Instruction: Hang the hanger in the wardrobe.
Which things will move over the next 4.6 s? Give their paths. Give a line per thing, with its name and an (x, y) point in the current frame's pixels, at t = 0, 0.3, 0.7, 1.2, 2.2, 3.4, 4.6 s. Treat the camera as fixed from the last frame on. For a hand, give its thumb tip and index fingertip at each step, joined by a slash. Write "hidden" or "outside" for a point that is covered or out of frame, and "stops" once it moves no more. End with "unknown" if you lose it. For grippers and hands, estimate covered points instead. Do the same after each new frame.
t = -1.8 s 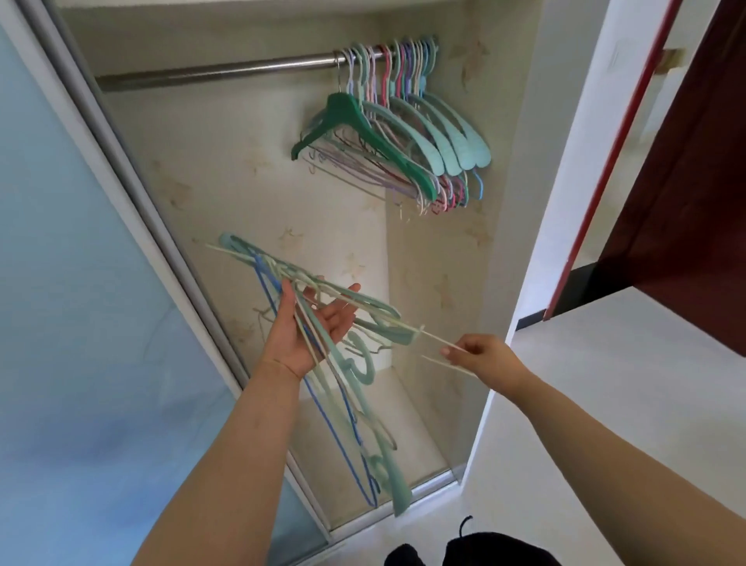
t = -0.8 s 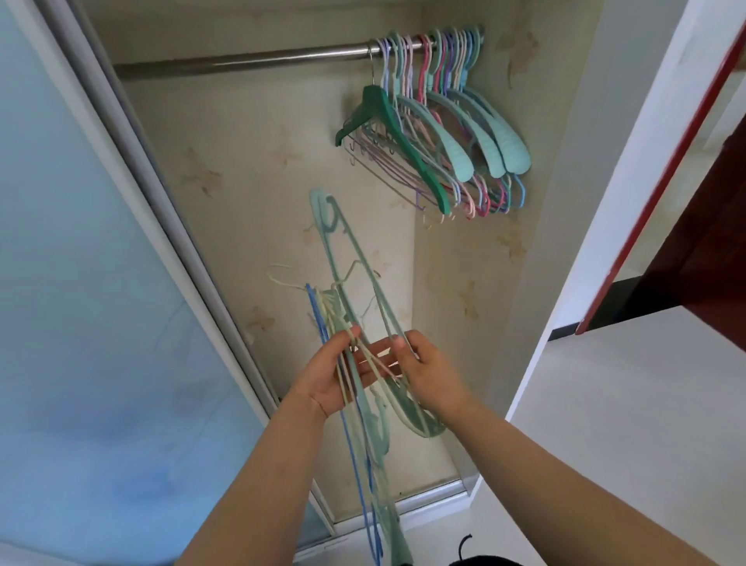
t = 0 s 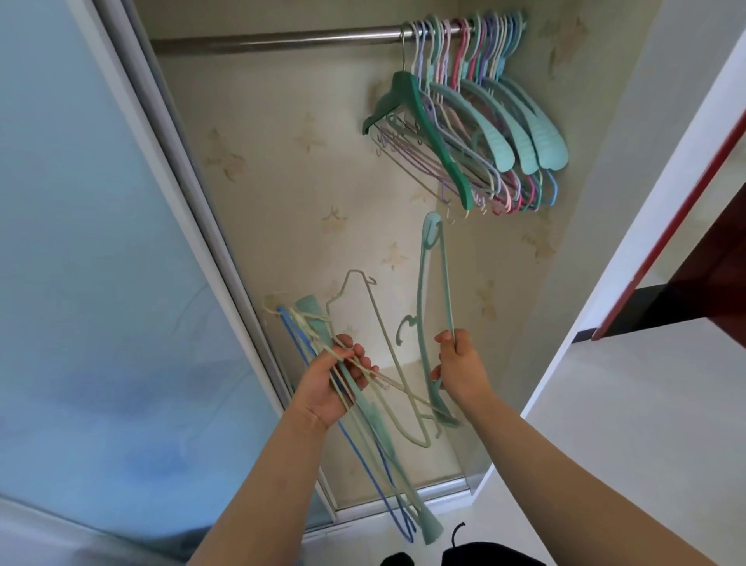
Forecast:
bunch of assorted hangers: (356, 408) (354, 420) (353, 432) (363, 401) (364, 408) (366, 414) (340, 374)
mint green plastic hanger: (434, 317) (457, 313) (452, 338) (460, 376) (449, 358) (451, 386) (378, 242)
mint green plastic hanger: (371, 420) (366, 426) (372, 445) (391, 424) (396, 416) (398, 433) (359, 386)
left hand: (356, 352)/(355, 343) (350, 345)/(346, 346) (348, 350)/(351, 352) (368, 329)/(370, 334) (345, 324)/(342, 330) (361, 337)/(364, 344) (337, 295)/(339, 301)
right hand: (448, 329)/(437, 338) (463, 342)/(450, 340) (483, 357)/(470, 362) (495, 387)/(483, 391) (501, 386)/(496, 373) (491, 405)/(478, 405) (387, 246)/(393, 271)

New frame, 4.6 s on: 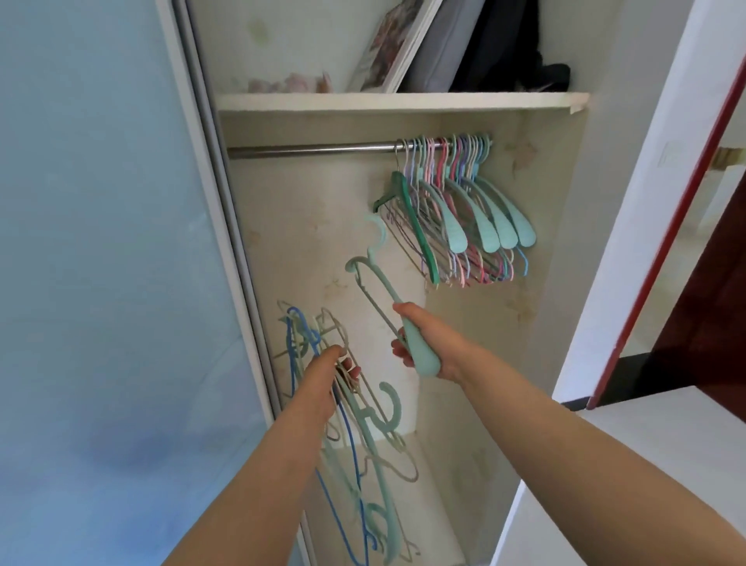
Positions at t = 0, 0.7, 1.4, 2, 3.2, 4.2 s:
bunch of assorted hangers: (347, 426) (338, 386) (355, 396) (355, 408) (353, 405) (342, 418)
mint green plastic hanger: (387, 301) (377, 211) (404, 210) stops
cream wire hanger: hidden hidden (370, 326) (376, 324) (389, 325) (400, 302)
mint green plastic hanger: (365, 438) (363, 393) (372, 395) (376, 412) (376, 409) (353, 423)
left hand: (345, 351)/(348, 356) (333, 311)/(336, 314) (346, 314)/(358, 319) (361, 343)/(366, 342) (372, 338)/(374, 335) (361, 359)/(371, 378)
right hand: (392, 306)/(396, 328) (367, 200)/(369, 221) (363, 363)/(395, 343) (370, 380)/(406, 339) (377, 359)/(405, 351) (426, 364)/(446, 313)

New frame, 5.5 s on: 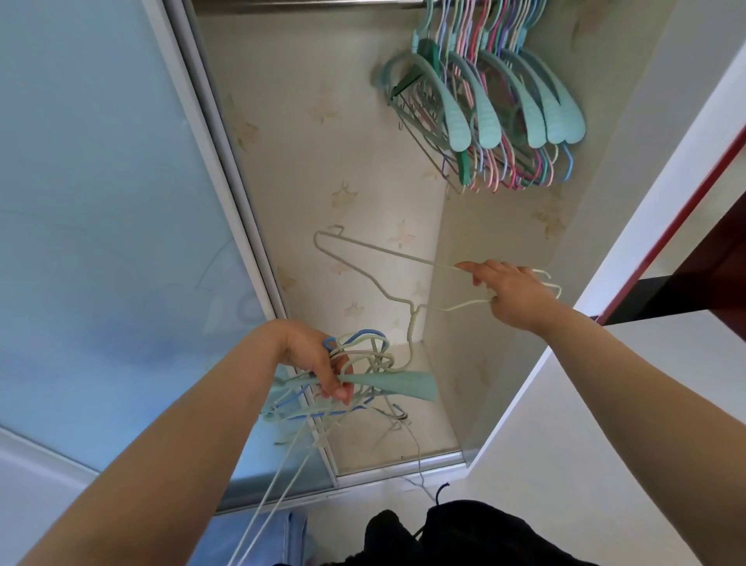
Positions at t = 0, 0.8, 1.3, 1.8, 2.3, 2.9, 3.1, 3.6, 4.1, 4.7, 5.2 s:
bunch of assorted hangers: (344, 385) (318, 378) (311, 332) (321, 286) (317, 286) (346, 296) (329, 311) (324, 343) (321, 342) (318, 325) (317, 315)
cream wire hanger: (420, 280) (410, 277) (391, 170) (398, 105) (418, 115) stops
cream wire hanger: hidden hidden hidden hidden (384, 357) (414, 357) (415, 370) (421, 418) (451, 380) (448, 419) (401, 246)
mint green plastic hanger: (350, 383) (320, 366) (316, 325) (324, 286) (319, 280) (347, 290) (330, 305) (325, 336) (324, 338) (323, 320) (325, 315)
left hand: (342, 399)/(350, 399) (345, 366)/(339, 363) (345, 283)/(337, 291) (348, 225)/(352, 238) (348, 217)/(339, 231) (375, 272)/(355, 273) (364, 288)/(336, 291) (357, 326)/(332, 328) (359, 330)/(340, 332) (360, 286)/(348, 295) (344, 251)/(336, 268)
right hand: (502, 297)/(459, 261) (438, 325)/(439, 324) (387, 182)/(388, 203) (391, 87)/(397, 125) (435, 171)/(438, 199) (433, 329)/(436, 307) (432, 335)/(431, 334) (441, 346)/(437, 353) (470, 339)/(466, 319) (480, 365)/(481, 371) (431, 252)/(431, 283)

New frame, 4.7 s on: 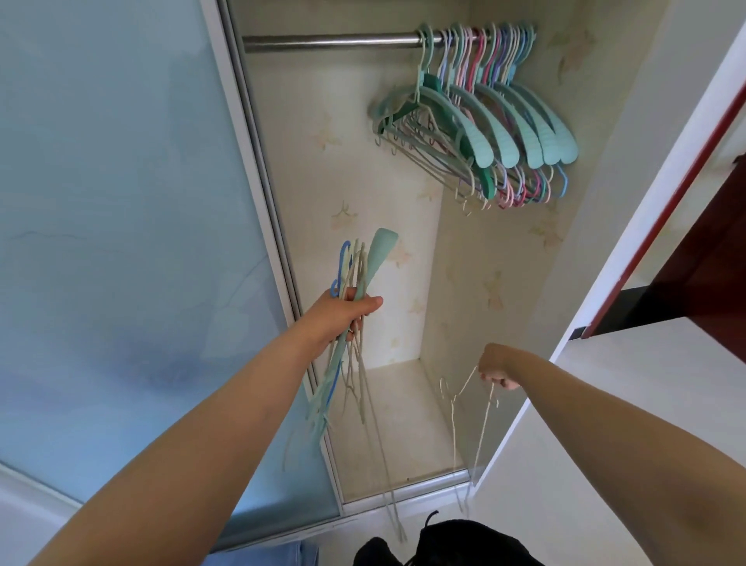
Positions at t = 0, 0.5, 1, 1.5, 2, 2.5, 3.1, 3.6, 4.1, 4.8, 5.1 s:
bunch of assorted hangers: (343, 338) (337, 329) (350, 292) (347, 290) (378, 308) (371, 325) (365, 341) (370, 341) (374, 351) (368, 366) (357, 367)
cream wire hanger: (470, 426) (421, 260) (408, 130) (428, 146) (421, 150) stops
cream wire hanger: hidden hidden hidden (361, 292) (392, 311) (430, 295) (432, 324) (428, 344) (417, 344) (408, 352) (420, 351)
mint green plastic hanger: (347, 333) (345, 329) (360, 292) (350, 295) (382, 308) (373, 319) (362, 335) (370, 335) (374, 345) (368, 363) (357, 363)
left hand: (382, 299)/(371, 308) (362, 267)/(354, 283) (364, 218)/(362, 226) (356, 219)/(365, 227) (405, 272)/(406, 272) (402, 291)/(401, 307) (387, 295)/(356, 326) (402, 324)/(365, 341) (410, 340)/(368, 355) (408, 347)/(376, 365) (397, 344)/(362, 361)
right hand: (493, 372)/(494, 379) (447, 264)/(447, 294) (445, 130)/(435, 165) (469, 180)/(489, 176) (391, 222)/(397, 219) (440, 192)/(443, 215) (452, 253)/(448, 266) (446, 291)/(442, 303) (444, 287)/(432, 292) (423, 285)/(420, 295) (433, 286)/(424, 296)

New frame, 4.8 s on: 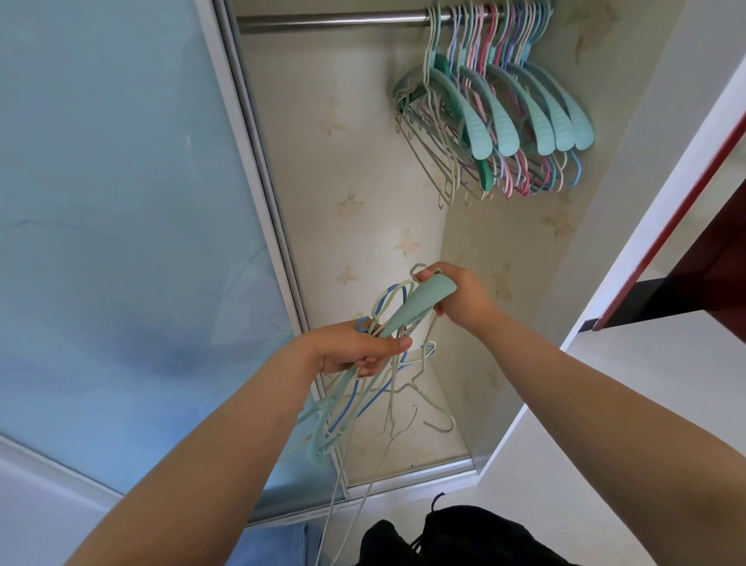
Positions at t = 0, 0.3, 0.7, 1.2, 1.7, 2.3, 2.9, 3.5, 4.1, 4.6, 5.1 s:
bunch of assorted hangers: (367, 359) (357, 360) (341, 351) (335, 328) (340, 316) (352, 296) (366, 288) (354, 282) (359, 294) (353, 316) (346, 331)
cream wire hanger: (410, 344) (423, 344) (437, 363) (454, 405) (446, 322) (407, 107) (397, 115) (433, 132) stops
cream wire hanger: hidden hidden hidden hidden hidden (407, 316) (446, 311) (426, 289) (442, 305) (439, 276) (391, 248)
mint green plastic hanger: (367, 356) (357, 356) (343, 345) (339, 322) (341, 316) (364, 296) (374, 287) (360, 282) (367, 294) (359, 306) (351, 321)
left hand: (408, 340)/(375, 358) (398, 338)/(361, 354) (374, 296)/(350, 319) (370, 271)/(351, 293) (363, 259)/(351, 283) (360, 221)/(365, 243) (367, 201)/(360, 230) (350, 201)/(344, 225) (357, 214)/(358, 243) (342, 239)/(346, 252) (328, 266)/(334, 263)
right hand: (426, 277)/(423, 287) (437, 278)/(428, 288) (469, 337)/(462, 341) (456, 377)/(475, 372) (464, 271)/(478, 285) (486, 103)/(470, 120) (434, 126)/(416, 144) (436, 235)/(437, 229) (504, 362)/(493, 359) (491, 295)/(489, 312) (445, 246)/(428, 250)

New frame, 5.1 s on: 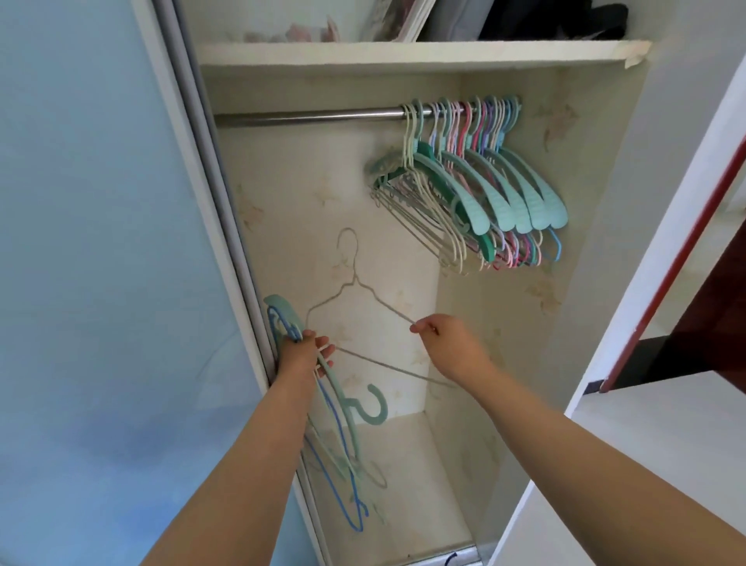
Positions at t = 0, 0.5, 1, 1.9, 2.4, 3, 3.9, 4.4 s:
bunch of assorted hangers: (326, 408) (337, 349) (349, 356) (325, 395) (332, 422) (315, 417) (334, 361) (365, 356)
cream wire hanger: (367, 329) (396, 204) (407, 216) (407, 216) (407, 216) (407, 216) hidden hidden
mint green plastic hanger: (332, 397) (348, 337) (359, 331) (371, 297) (395, 290) (427, 338) (403, 181) (405, 184)
cream wire hanger: hidden hidden hidden (385, 331) (392, 329) (376, 408) (363, 369) (401, 363)
left hand: (311, 338)/(317, 336) (334, 286)/(339, 274) (313, 277)/(320, 274) (310, 302)/(316, 307) (300, 328)/(317, 334) (307, 306)/(314, 315) (306, 267)/(314, 264) (315, 279)/(313, 274)
right hand: (427, 322)/(411, 325) (424, 204)/(416, 190) (418, 314)/(408, 308) (432, 319)/(431, 340) (447, 317)/(447, 336) (450, 357)/(459, 370) (422, 180)/(430, 193) (446, 430)/(420, 405)

